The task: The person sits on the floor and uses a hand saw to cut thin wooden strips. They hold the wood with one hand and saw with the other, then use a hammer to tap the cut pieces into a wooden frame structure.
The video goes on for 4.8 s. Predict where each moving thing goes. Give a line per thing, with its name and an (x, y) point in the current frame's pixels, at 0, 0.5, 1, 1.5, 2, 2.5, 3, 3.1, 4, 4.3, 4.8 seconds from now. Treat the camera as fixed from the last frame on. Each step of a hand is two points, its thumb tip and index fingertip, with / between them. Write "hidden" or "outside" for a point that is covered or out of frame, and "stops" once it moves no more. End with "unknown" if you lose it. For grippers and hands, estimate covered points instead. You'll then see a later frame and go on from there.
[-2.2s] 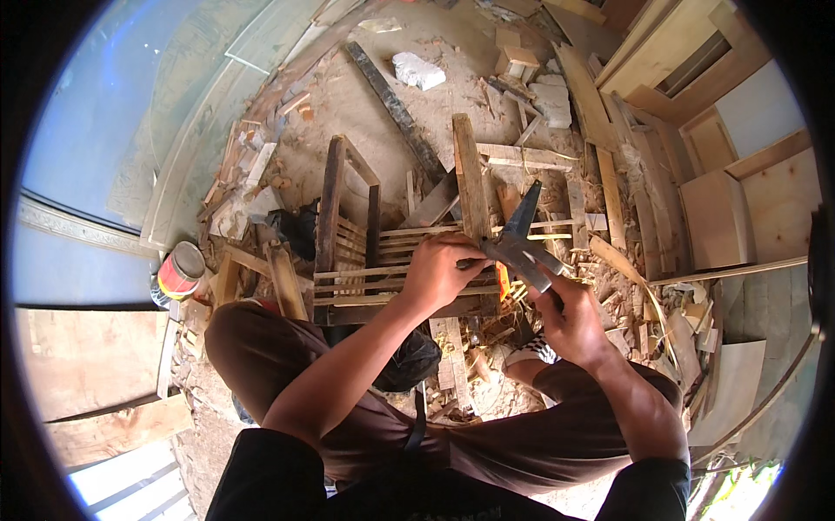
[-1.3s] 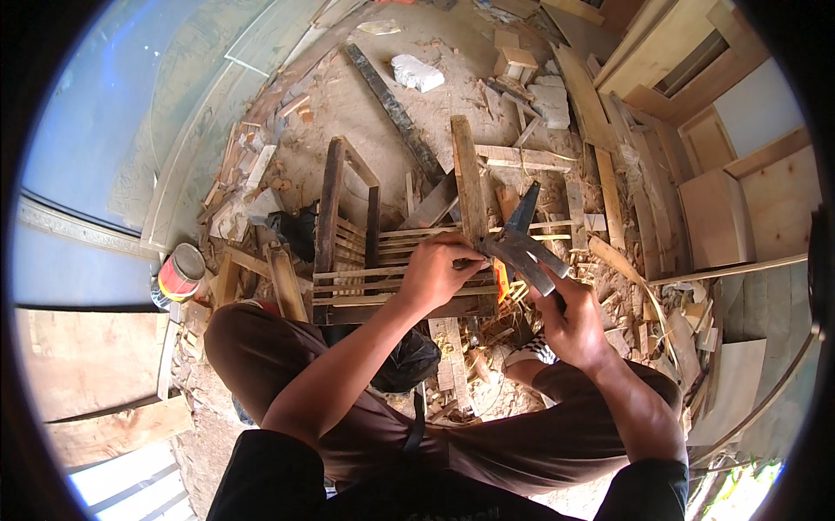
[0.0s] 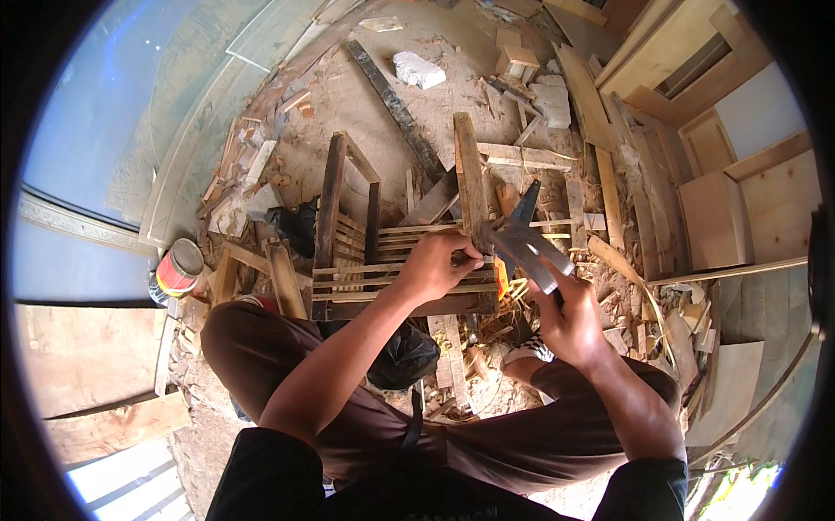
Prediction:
claw hammer with wooden handle: (532, 260) (530, 254) (524, 255) (535, 254) (544, 253) (536, 257) (534, 264) (509, 272) (507, 275) (527, 267) (559, 244)
thin pale wooden strip: (393, 267) (394, 266) (388, 267) (388, 267) (387, 268) (387, 267) (386, 269) (391, 267) (384, 267) (412, 266) (404, 263)
left hand: (477, 264)/(474, 258) (478, 265)/(474, 259) (473, 264)/(467, 257) (471, 263)/(463, 257) (473, 265)/(465, 261) (471, 264)/(464, 259) (472, 265)/(464, 262) (471, 264)/(465, 260) (468, 265)/(465, 258) (386, 230)/(384, 227) (320, 274)/(319, 265)
right hand: (533, 283)/(530, 260) (535, 281)/(531, 255) (528, 284)/(529, 259) (535, 280)/(532, 250) (541, 275)/(540, 248) (536, 282)/(535, 254) (535, 291)/(531, 265) (524, 296)/(521, 279) (525, 298)/(522, 278) (539, 286)/(534, 277) (578, 261)/(576, 240)

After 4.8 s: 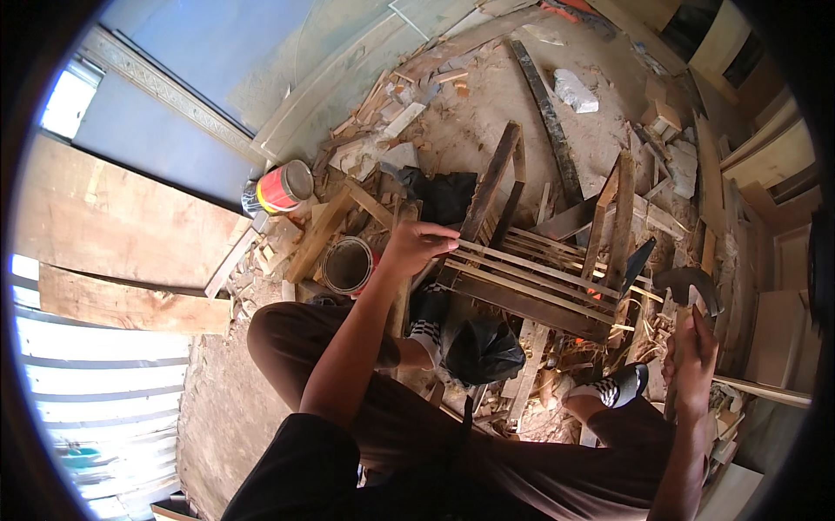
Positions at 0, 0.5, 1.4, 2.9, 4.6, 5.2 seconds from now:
claw hammer with wooden handle: (686, 300) (688, 298) (687, 298) (603, 355) stops
right hand: (687, 322)/(687, 304) (689, 315)/(686, 303) (685, 315)/(684, 300) (536, 376)/(537, 377) (485, 341)/(485, 349) (484, 338)/(485, 342)

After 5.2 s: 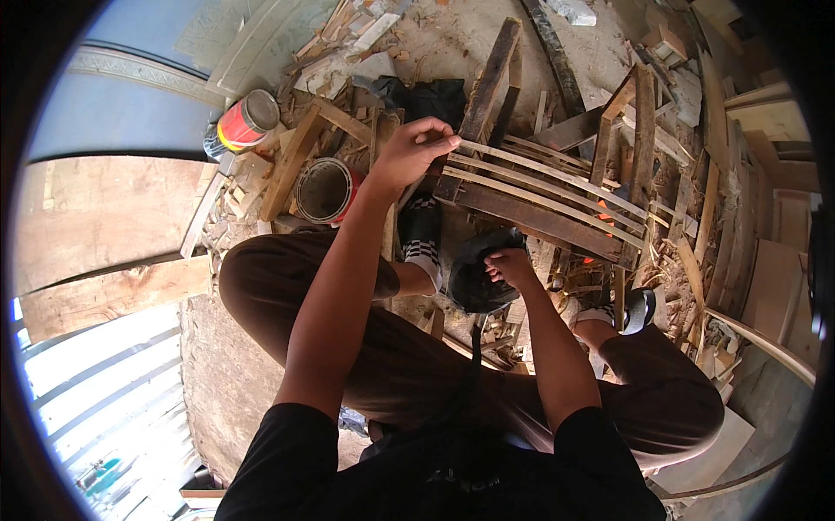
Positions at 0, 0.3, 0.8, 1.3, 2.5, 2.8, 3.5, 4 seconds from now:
thin pale wooden strip: (556, 172) (556, 172) (555, 173) (554, 171) (555, 173) (557, 173) (557, 174) (579, 185)
right hand: (483, 257)/(485, 262) (484, 259)/(484, 262) (483, 262)/(484, 263) (481, 265)/(484, 263) (485, 263)/(485, 260) (485, 266)/(487, 263) (498, 238)/(495, 229) (480, 134)/(475, 123)

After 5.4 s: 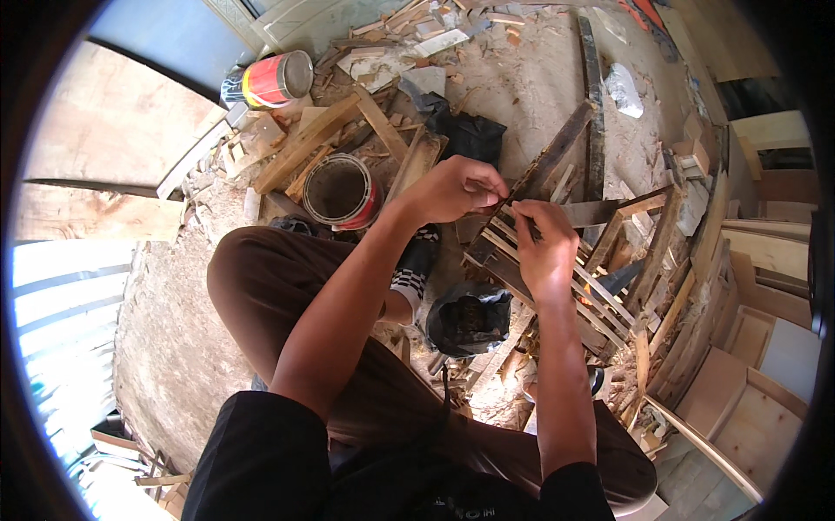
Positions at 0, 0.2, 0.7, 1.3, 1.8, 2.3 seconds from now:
thin pale wooden strip: (583, 274) (585, 269) (584, 268) (572, 260) (543, 239) (527, 225)
left hand: (497, 203)/(505, 197) (497, 201)/(502, 199) (505, 208)/(509, 198) (503, 205)/(503, 196) (473, 186)/(473, 180) (463, 176)/(461, 173)
right hand: (521, 215)/(521, 205) (521, 213)/(519, 201) (523, 217)/(518, 203) (648, 255)/(650, 237) (588, 331)/(592, 326) (558, 336)/(580, 319)

